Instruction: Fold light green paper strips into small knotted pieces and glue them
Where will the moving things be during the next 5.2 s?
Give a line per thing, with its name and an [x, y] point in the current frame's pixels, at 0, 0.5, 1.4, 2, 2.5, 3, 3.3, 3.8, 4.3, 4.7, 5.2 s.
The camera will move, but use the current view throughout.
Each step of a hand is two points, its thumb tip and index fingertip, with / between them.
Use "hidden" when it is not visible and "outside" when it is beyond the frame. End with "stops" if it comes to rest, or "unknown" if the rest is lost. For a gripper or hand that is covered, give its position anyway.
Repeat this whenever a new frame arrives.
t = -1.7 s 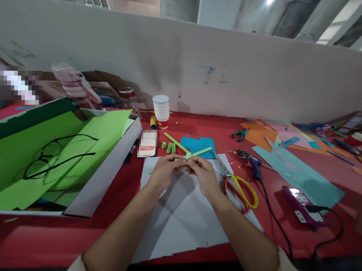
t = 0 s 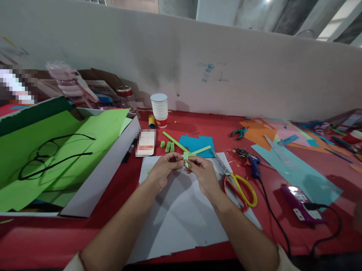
left hand: [187, 163]/[182, 159] [185, 159]/[180, 155] [187, 160]/[185, 162] [185, 162]/[180, 166] [186, 163]/[183, 164] [182, 160]/[179, 159] [181, 157]/[178, 157] [183, 158]/[181, 154] [184, 156]/[183, 154] [185, 157]/[184, 154] [186, 159]/[186, 156]
right hand: [186, 161]/[185, 161] [183, 164]/[182, 155] [186, 161]/[184, 159] [185, 163]/[182, 163] [186, 159]/[186, 162] [194, 153]/[192, 161] [183, 163]/[184, 157] [187, 160]/[186, 155] stops

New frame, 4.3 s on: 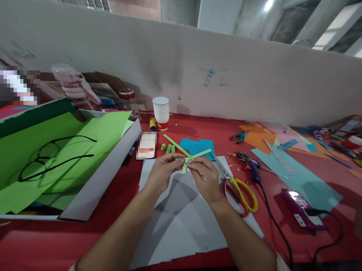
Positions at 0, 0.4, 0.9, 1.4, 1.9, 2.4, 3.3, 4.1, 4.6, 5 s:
right hand: [192, 165]/[184, 165] [191, 164]/[185, 166] [191, 163]/[189, 166] [190, 162]/[190, 163] [187, 164]/[189, 156] [190, 164]/[188, 159] [186, 165]/[187, 162] [188, 162]/[190, 162] [187, 164]/[189, 162] [186, 165]/[186, 161]

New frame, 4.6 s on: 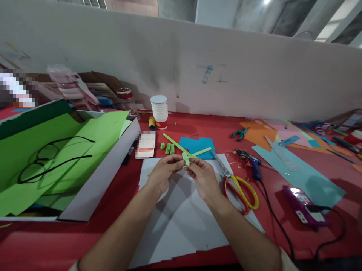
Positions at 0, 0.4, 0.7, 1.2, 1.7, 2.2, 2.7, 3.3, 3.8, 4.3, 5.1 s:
left hand: [187, 162]/[183, 159] [186, 160]/[182, 159] [186, 160]/[181, 160] [185, 159]/[182, 161] [184, 158]/[185, 162] [185, 166]/[183, 159] [181, 161]/[181, 152] [182, 163]/[179, 156] [182, 165]/[179, 157] [184, 162]/[181, 160] [186, 159]/[182, 161]
right hand: [187, 163]/[188, 161] [186, 164]/[186, 160] [185, 163]/[185, 161] [187, 161]/[185, 162] [188, 162]/[187, 162] [187, 163]/[186, 164] [180, 169]/[183, 157] [181, 167]/[181, 166] [181, 167]/[180, 167] [186, 162]/[184, 160] [189, 160]/[185, 160]

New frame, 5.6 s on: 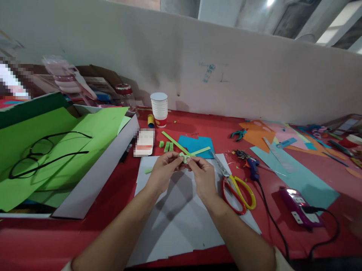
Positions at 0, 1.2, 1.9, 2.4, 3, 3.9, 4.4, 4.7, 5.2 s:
light green folded paper piece: [186, 158] [188, 158] [187, 158] [186, 155] [184, 156] [186, 156] [181, 156] [174, 153] [176, 151]
red and yellow scissors: [231, 183] [231, 183] [231, 183] [231, 183] [231, 183] [231, 183] [229, 181] [229, 182] [215, 183]
left hand: [187, 157]/[182, 159] [186, 160]/[183, 157] [186, 159]/[182, 155] [186, 157]/[183, 155] [184, 159]/[182, 152] [188, 160]/[187, 157] [182, 156]/[178, 158] [176, 154]/[174, 151] [177, 151]/[173, 153]
right hand: [189, 159]/[187, 159] [188, 160]/[188, 161] [189, 160]/[187, 158] [187, 159]/[188, 155] [186, 160]/[186, 154] [189, 160]/[188, 158] [226, 183]/[225, 172] [232, 187]/[231, 178] [216, 192]/[221, 174]

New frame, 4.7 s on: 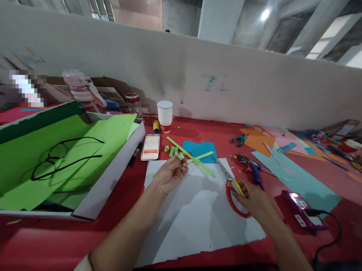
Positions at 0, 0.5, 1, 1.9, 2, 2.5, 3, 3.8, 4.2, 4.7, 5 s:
light green folded paper piece: [181, 157] [183, 155] [185, 155] [185, 155] [185, 155] [188, 157] [188, 159] stops
red and yellow scissors: [233, 185] [221, 184] [209, 191] [206, 190] [206, 190] [225, 183] [227, 179] stops
blue hot glue gun: [253, 167] [253, 167] [253, 167] [253, 167] [253, 167] [253, 167] [253, 167] [238, 176] [228, 180] [215, 186] [213, 187]
left hand: [183, 157]/[181, 155] [183, 155]/[180, 156] [185, 157]/[182, 158] [186, 158]/[183, 159] [186, 158]/[184, 158] [186, 160]/[184, 160] [185, 162]/[183, 161] [188, 161]/[186, 162] stops
right hand: [236, 191]/[234, 181] [221, 194]/[225, 177] [208, 201]/[212, 181] [211, 199]/[210, 182] [210, 200]/[209, 184] [226, 187]/[227, 180] [252, 173]/[253, 173] [232, 187]/[224, 181] unknown

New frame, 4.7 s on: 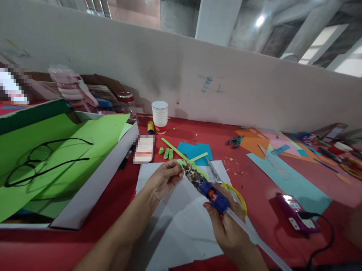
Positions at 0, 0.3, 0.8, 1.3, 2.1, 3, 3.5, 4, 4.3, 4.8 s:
blue hot glue gun: [209, 192] [207, 193] [218, 187] [252, 168] [250, 170] stops
left hand: [183, 167]/[180, 167] [183, 166]/[181, 166] [182, 164]/[178, 165] [185, 165]/[183, 165] [182, 164]/[179, 162] [188, 165]/[186, 161] [187, 166]/[184, 165] stops
right hand: [208, 207]/[210, 185] [211, 206]/[212, 186] [216, 200]/[215, 188] [248, 170]/[251, 175] [184, 167]/[185, 163] [189, 166]/[189, 164] stops

